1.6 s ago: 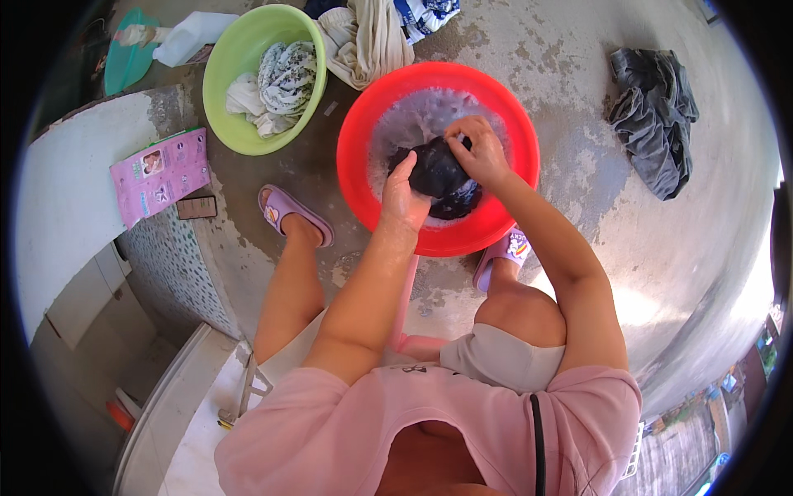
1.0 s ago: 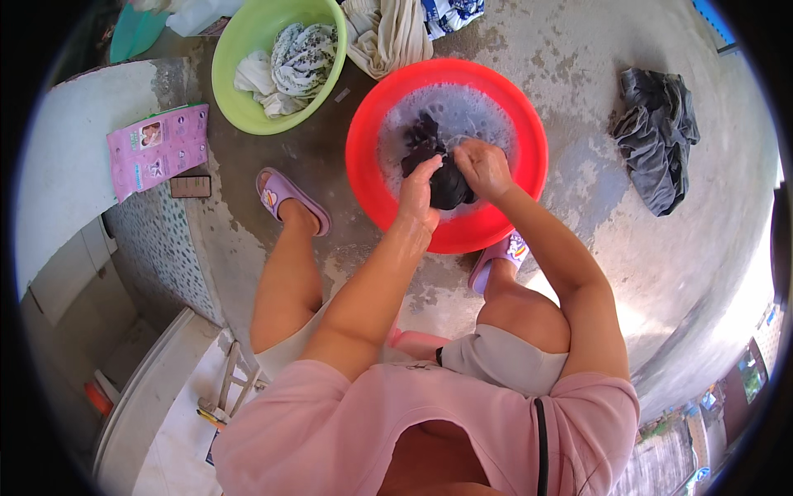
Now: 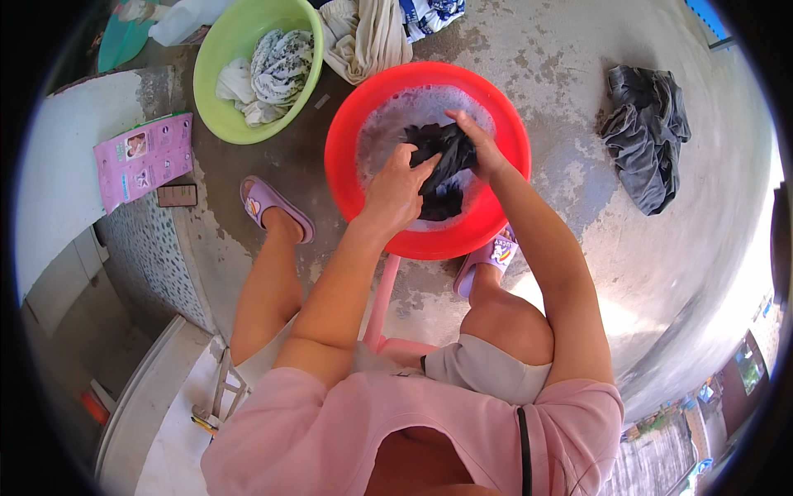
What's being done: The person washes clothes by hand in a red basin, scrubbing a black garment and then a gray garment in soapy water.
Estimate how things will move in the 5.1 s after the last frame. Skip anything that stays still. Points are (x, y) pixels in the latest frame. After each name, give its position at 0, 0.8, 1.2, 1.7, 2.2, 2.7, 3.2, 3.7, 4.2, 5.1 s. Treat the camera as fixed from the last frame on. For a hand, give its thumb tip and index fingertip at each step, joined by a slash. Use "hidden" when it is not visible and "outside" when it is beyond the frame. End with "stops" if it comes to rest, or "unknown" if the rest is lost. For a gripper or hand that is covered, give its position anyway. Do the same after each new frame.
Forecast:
black garment: (441, 161) (420, 175) (408, 185) (425, 147) (445, 177) (408, 157) (399, 256) (415, 301) (433, 244) (436, 244)
left hand: (413, 191)/(434, 157) (390, 146)/(409, 159) (387, 150)/(417, 149) (407, 172)/(395, 154) (402, 185)/(398, 177) (399, 150)/(412, 157) (367, 197)/(421, 187) (386, 203)/(430, 211) (375, 217)/(448, 202) (385, 250)/(435, 231)
right hand: (455, 120)/(448, 123) (411, 138)/(419, 136) (377, 225)/(391, 216) (460, 145)/(467, 119) (455, 139)/(445, 123) (447, 164)/(422, 154) (459, 278)/(416, 266) (448, 340)/(429, 339) (519, 184)/(473, 149) (532, 157)/(459, 132)

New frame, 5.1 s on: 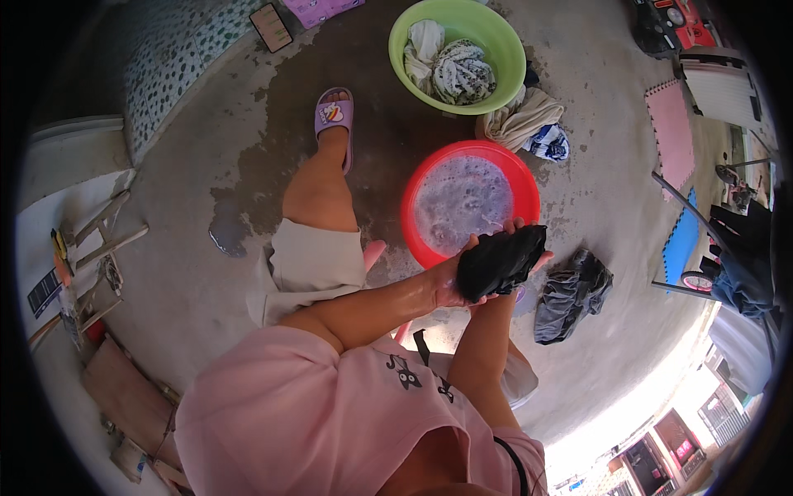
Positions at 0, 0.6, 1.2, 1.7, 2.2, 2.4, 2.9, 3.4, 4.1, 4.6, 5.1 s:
black garment: (501, 262) (494, 263) (462, 264) (491, 232) (551, 174) (535, 149) stops
gray trousers: (571, 295) (571, 295) (571, 295) (571, 295) (571, 295) (571, 295) (571, 295) (583, 291) (633, 370) (635, 362) (638, 346)
left hand: (482, 244)/(511, 256) (490, 294)/(491, 263) (471, 289)/(458, 253) (479, 257)/(485, 229) (502, 278)/(511, 259) (504, 258)/(508, 245) (468, 258)/(475, 248) (478, 258)/(481, 248) (488, 251)/(492, 242) (485, 285)/(525, 240) (491, 279)/(521, 234)
right hand: (552, 259)/(533, 222) (492, 233)/(496, 226) (464, 234)/(482, 230) (490, 243)/(486, 230) (557, 174)/(551, 170) (529, 142)/(519, 142) (554, 306)/(564, 306) (588, 291)/(591, 288) (662, 433)/(664, 434) unknown

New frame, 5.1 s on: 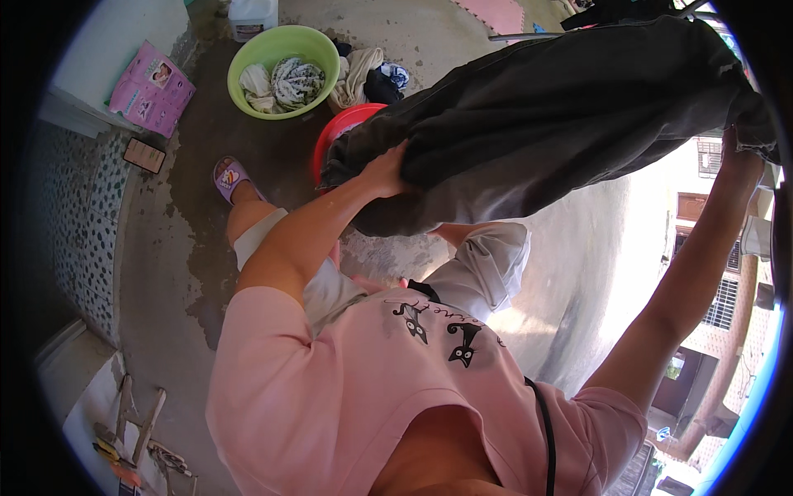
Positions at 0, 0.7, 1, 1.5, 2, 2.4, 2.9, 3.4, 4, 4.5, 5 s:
gray trousers: (545, 124) (384, 164) (374, 167) (365, 178) (354, 196) (366, 176) (367, 179) (365, 185) (363, 185) (366, 185) (372, 198)
left hand: (417, 186)/(411, 143) (364, 161)/(349, 149) (374, 182)/(366, 157) (364, 201)/(360, 174) (359, 211)/(347, 194) (348, 144)/(334, 145) (365, 145)/(361, 155) (365, 185)/(355, 164) (362, 142)/(355, 152) (366, 188)/(356, 172) (370, 176)/(360, 177)
right hand: (739, 97)/(743, 88) (451, 154)/(450, 142) (400, 173)/(405, 145) (383, 181)/(385, 158) (378, 188)/(379, 175) (398, 140)/(403, 138) (370, 145)/(369, 155) (371, 179)/(378, 163) (377, 151)/(375, 158) (374, 180)/(387, 167) (381, 175)/(384, 173)

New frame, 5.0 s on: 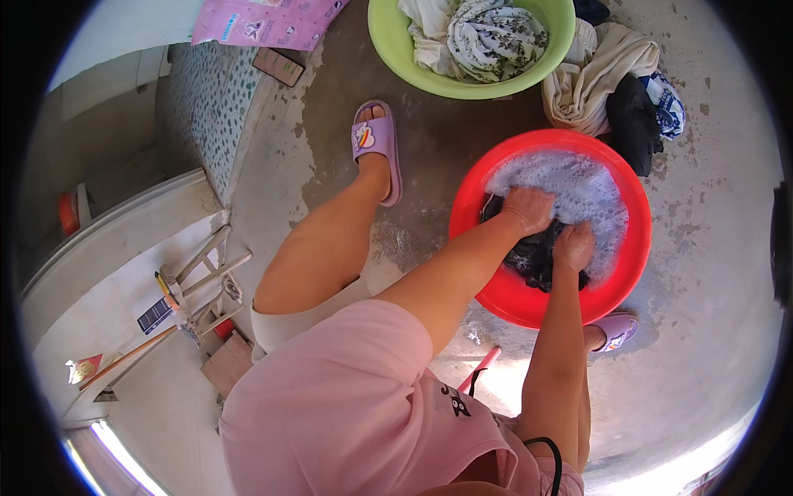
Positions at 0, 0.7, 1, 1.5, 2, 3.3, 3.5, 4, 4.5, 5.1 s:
gray trousers: (535, 246) (528, 246) (535, 246) (537, 237) (536, 244) (534, 242) (530, 246) (543, 228) (534, 242) (537, 235)
left hand: (549, 220)/(540, 208) (540, 246)/(538, 223) (541, 237)/(544, 213) (560, 168)/(552, 170) (532, 242)/(532, 211) (526, 238)/(523, 196) (535, 230)/(538, 194) (558, 176)/(554, 185) (524, 249)/(536, 207) (534, 183)/(522, 179)
right hand: (566, 223)/(574, 220) (562, 249)/(575, 252) (549, 234)/(569, 225) (581, 189)/(585, 182) (546, 243)/(574, 241) (539, 249)/(573, 243) (548, 233)/(557, 222) (590, 197)/(578, 204) (533, 250)/(565, 240) (574, 192)/(571, 199)

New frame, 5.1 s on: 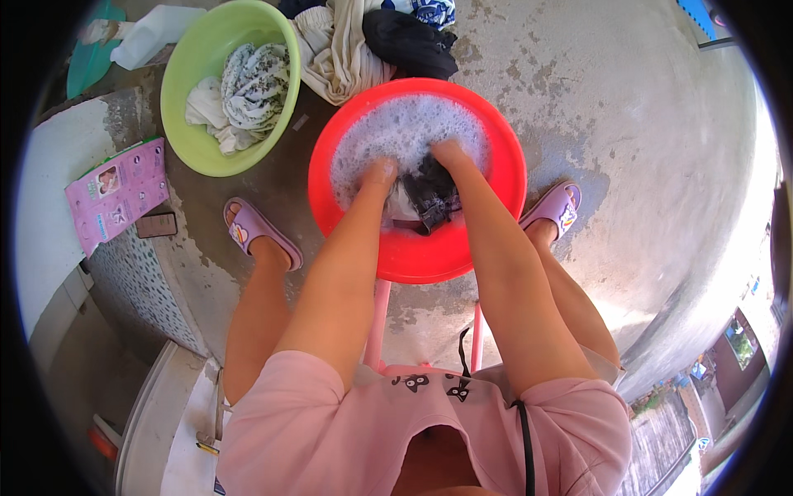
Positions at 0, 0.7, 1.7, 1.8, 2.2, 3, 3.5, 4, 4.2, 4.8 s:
gray trousers: (424, 192) (413, 207) (407, 219) (408, 231) (432, 341) (444, 303) (389, 267) (401, 364) (381, 321) (408, 326)
left hand: (388, 156)/(380, 161) (417, 208)/(393, 174) (419, 205)/(412, 205) (431, 230)/(416, 224) (477, 369)/(469, 323) (362, 225)/(378, 210) (249, 243)/(286, 191) (297, 370)/(327, 337) (280, 400)/(321, 361) (240, 310)/(371, 346)
right hand: (420, 135)/(426, 142) (426, 206)/(437, 175) (443, 198)/(450, 182) (432, 222)/(438, 185) (448, 344)/(452, 291) (534, 341)/(547, 337) (488, 286)/(473, 268) (441, 293)/(449, 268) (415, 300)/(426, 278) (518, 274)/(506, 263)

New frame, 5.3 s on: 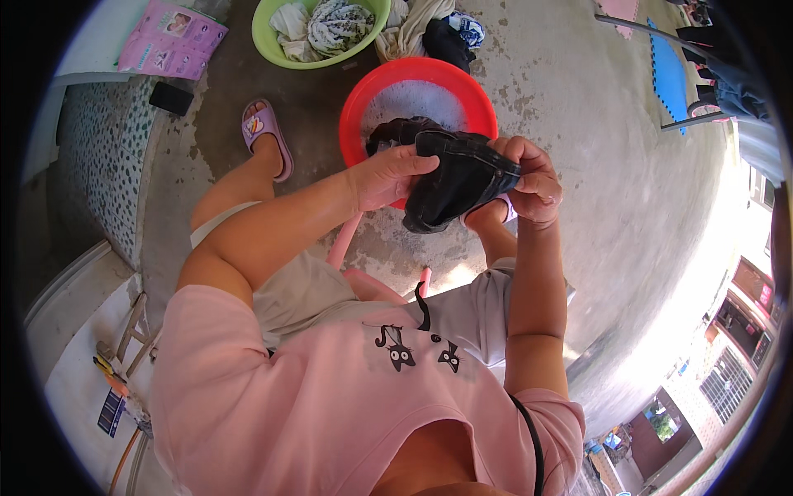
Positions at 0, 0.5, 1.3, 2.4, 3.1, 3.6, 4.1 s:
gray trousers: (446, 174) (427, 128) (435, 118) (444, 131) (417, 276) (448, 160) (416, 154)
left hand: (436, 152)/(453, 156) (402, 102)/(420, 96) (357, 45)/(372, 39) (393, 83)/(387, 75) (311, 213)/(325, 181) (402, 87)/(415, 89) (390, 104)/(385, 102)
right hand: (523, 184)/(517, 169) (468, 144)/(482, 125) (502, 137)/(517, 148) (512, 153)/(525, 148) (521, 345)/(540, 323) (527, 173)/(529, 161) (444, 107)/(463, 110)

